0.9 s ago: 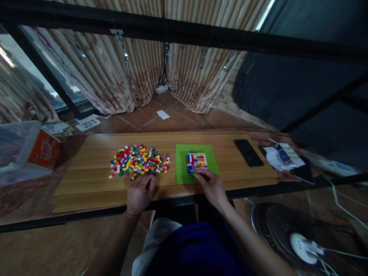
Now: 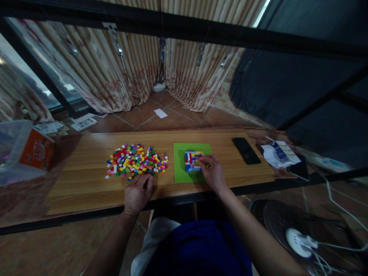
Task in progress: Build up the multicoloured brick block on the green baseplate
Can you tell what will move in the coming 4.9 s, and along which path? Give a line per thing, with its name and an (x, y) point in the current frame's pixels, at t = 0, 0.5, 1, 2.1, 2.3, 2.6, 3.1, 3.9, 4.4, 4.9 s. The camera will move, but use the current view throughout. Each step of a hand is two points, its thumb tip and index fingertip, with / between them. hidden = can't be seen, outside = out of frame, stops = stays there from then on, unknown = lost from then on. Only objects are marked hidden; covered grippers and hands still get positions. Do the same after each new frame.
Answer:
small toy brick: hidden hidden hidden (165, 167) (164, 165) (166, 167) (199, 163) (193, 161) stops
right hand: (200, 162)/(198, 162) (198, 159)/(202, 154) (199, 159)/(201, 154) (169, 170)/(163, 169) (166, 168)/(163, 168) (169, 171)/(165, 170) (200, 166)/(197, 162) (195, 163)/(194, 163) (194, 161)/(195, 162) (192, 164)/(191, 164)

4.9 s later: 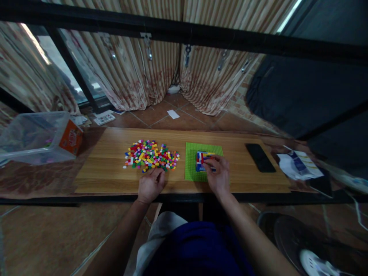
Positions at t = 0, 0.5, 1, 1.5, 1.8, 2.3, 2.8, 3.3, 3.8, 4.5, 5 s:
small toy brick: hidden hidden (174, 166) (189, 164) (204, 160) (204, 159) (203, 159) (203, 159) hidden hidden hidden
left hand: (163, 173)/(164, 173) (163, 173)/(164, 173) (163, 172)/(163, 173) (163, 172)/(164, 173) (163, 172)/(163, 172) (164, 172)/(163, 172) (164, 172)/(163, 172) (164, 172)/(164, 173) (163, 172)/(163, 172) (162, 171)/(162, 171) (161, 164)/(162, 161)
right hand: (204, 164)/(202, 164) (177, 166)/(176, 166) (175, 167)/(173, 169) (190, 164)/(188, 166) (206, 161)/(205, 161) (205, 161)/(203, 161) (203, 161)/(200, 162) (204, 165)/(200, 162) (212, 160)/(212, 152) (220, 157)/(216, 149) (231, 158)/(231, 155)

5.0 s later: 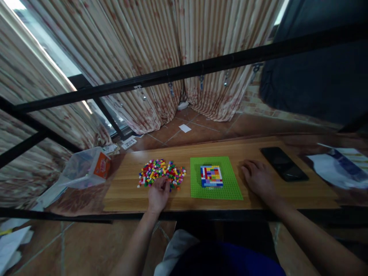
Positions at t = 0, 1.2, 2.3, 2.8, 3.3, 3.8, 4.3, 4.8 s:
small white toy brick: hidden (176, 171) (175, 171) (176, 172) (175, 173) (175, 173) (192, 176) (199, 172)
left hand: (168, 182)/(169, 179) (175, 174)/(179, 173) (177, 173)/(179, 173) (176, 175)/(180, 177) (175, 176)/(176, 173) (173, 174)/(175, 173) (193, 177)/(193, 176) (198, 176)/(201, 172)

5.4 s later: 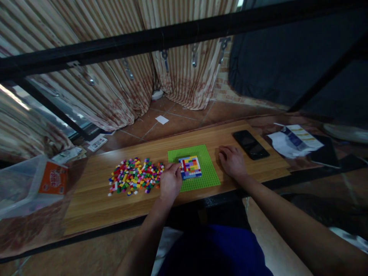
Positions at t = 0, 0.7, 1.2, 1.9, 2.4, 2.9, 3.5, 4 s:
left hand: (178, 169)/(183, 165) (178, 165)/(178, 160) (180, 165)/(179, 160) (177, 171)/(178, 163) (188, 176)/(182, 164) (164, 188)/(161, 175) (131, 197)/(133, 192) (134, 192)/(137, 187)

